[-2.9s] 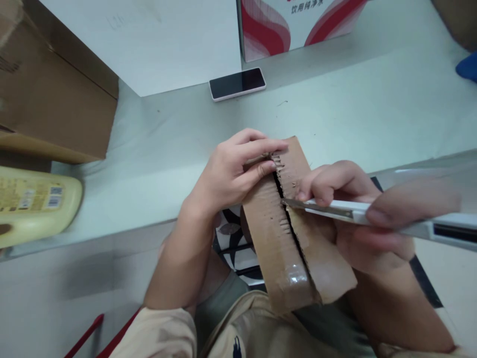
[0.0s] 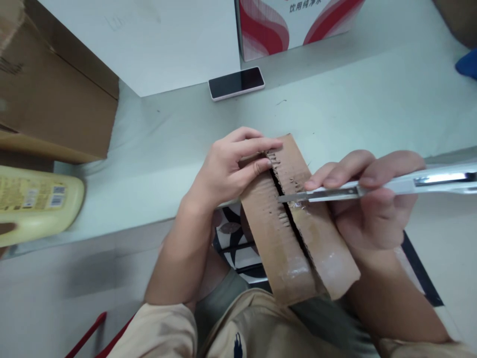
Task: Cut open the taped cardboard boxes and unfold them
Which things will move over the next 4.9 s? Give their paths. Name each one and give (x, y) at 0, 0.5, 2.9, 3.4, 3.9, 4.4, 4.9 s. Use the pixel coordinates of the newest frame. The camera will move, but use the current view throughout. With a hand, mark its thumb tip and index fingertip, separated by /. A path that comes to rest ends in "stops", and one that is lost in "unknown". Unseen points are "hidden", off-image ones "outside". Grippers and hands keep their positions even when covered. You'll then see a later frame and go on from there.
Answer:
small brown cardboard box: (298, 224) (298, 224) (300, 186) (317, 185) (304, 185) (299, 185) (305, 186)
white utility knife: (384, 186) (379, 181) hidden hidden (406, 161) (373, 174) (380, 199)
left hand: (274, 161)/(282, 146) (273, 163)/(280, 146) (248, 154)/(249, 151) (275, 170)/(281, 165) (276, 179)/(285, 175) (279, 175)/(284, 177) (273, 171)/(286, 178)
right hand: (382, 190)/(362, 197) (353, 187)/(345, 191) unknown

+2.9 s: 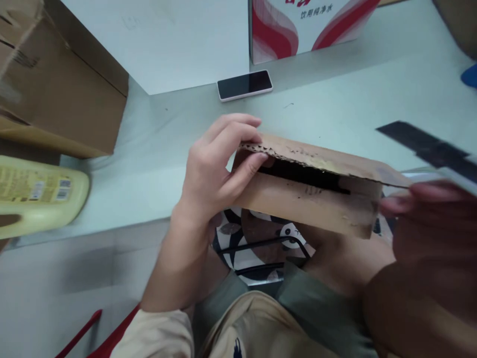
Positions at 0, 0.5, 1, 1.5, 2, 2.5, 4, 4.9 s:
small brown cardboard box: (313, 187) (328, 187) (317, 186) (310, 186) (316, 187) stops
white utility knife: hidden hidden (428, 163) (390, 176) (397, 201) (403, 226) (409, 205) (408, 201)
left hand: (261, 153)/(262, 151) (285, 170)/(291, 166) (287, 179)/(296, 176) (289, 175)/(294, 178) (284, 171)/(296, 178) (278, 172)/(293, 173) (271, 172)/(289, 175) (273, 172)/(289, 176)

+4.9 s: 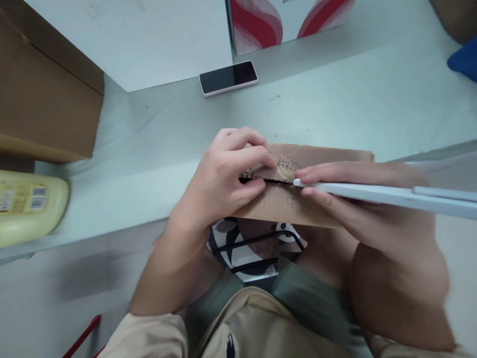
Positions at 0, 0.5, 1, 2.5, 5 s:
small brown cardboard box: (297, 185) (299, 185) (301, 185) (302, 182) (232, 113)
white utility knife: (388, 197) (403, 176) (398, 182) (433, 216) (307, 149)
left hand: (255, 170)/(271, 174) (254, 171)/(270, 172) (254, 171)/(270, 172) (272, 167)/(272, 163) (164, 101)/(165, 122)
right hand: (304, 189)/(300, 190) (335, 170)/(339, 182) (320, 180)/(325, 179) (346, 177)/(343, 167) (310, 152)/(299, 137)

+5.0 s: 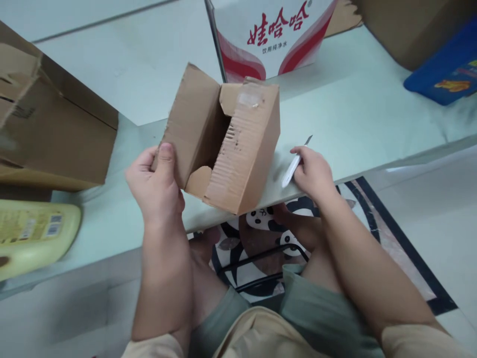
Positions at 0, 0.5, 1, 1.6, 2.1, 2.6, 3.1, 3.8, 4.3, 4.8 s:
small brown cardboard box: (227, 141) (206, 141) (189, 158) (202, 164) (214, 151) (213, 146) (218, 154) (220, 149) (225, 169) (208, 164)
left hand: (175, 140)/(173, 152) (164, 157)/(151, 159) (146, 170)/(163, 164) (152, 195)/(167, 183) (168, 186)/(171, 187) (153, 172)/(167, 173) (151, 177)/(167, 173) unknown
right hand: (300, 165)/(289, 153) (281, 166)/(274, 166) (248, 188)/(238, 173) (231, 202)/(234, 171) (248, 177)/(264, 153) (253, 188)/(259, 146) (247, 203)/(249, 164) (265, 173)/(257, 150) (275, 194)/(260, 172) (268, 180)/(266, 171)

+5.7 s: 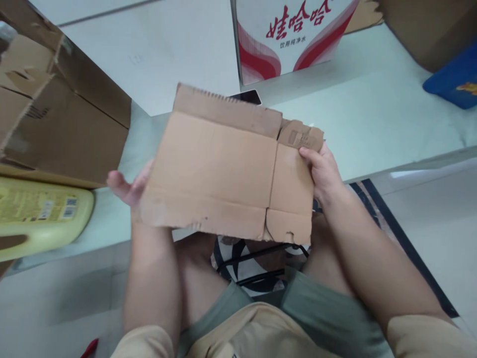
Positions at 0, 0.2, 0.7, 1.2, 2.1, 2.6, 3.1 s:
small brown cardboard box: (231, 169) (244, 190) (237, 170) (238, 170) (246, 154) (180, 177) (217, 166)
left hand: (127, 167)/(166, 156) (198, 184)/(193, 173) (190, 163)/(183, 154) (184, 153)/(189, 152) (185, 155)/(201, 150) unknown
right hand: (295, 151)/(300, 140) (288, 161)/(289, 150) (290, 153)/(296, 148) (293, 148)/(298, 151) (298, 149)/(294, 138) (261, 179)/(265, 141) (258, 178)/(264, 152)

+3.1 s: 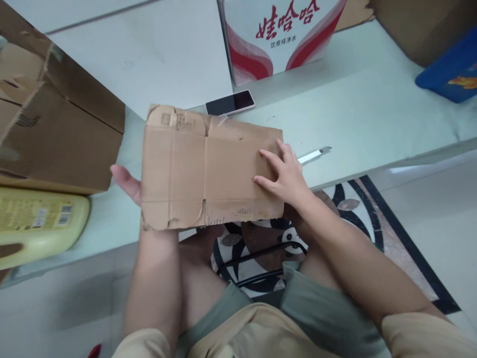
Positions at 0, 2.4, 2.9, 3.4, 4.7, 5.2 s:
small brown cardboard box: (60, 121) (60, 121) (60, 121) (60, 121) (60, 121) (233, 178)
left hand: (163, 162)/(190, 165) (134, 165)/(157, 170) (132, 170)/(155, 177) (157, 199)/(183, 203) (26, 252)/(46, 248) (41, 215)/(78, 188)

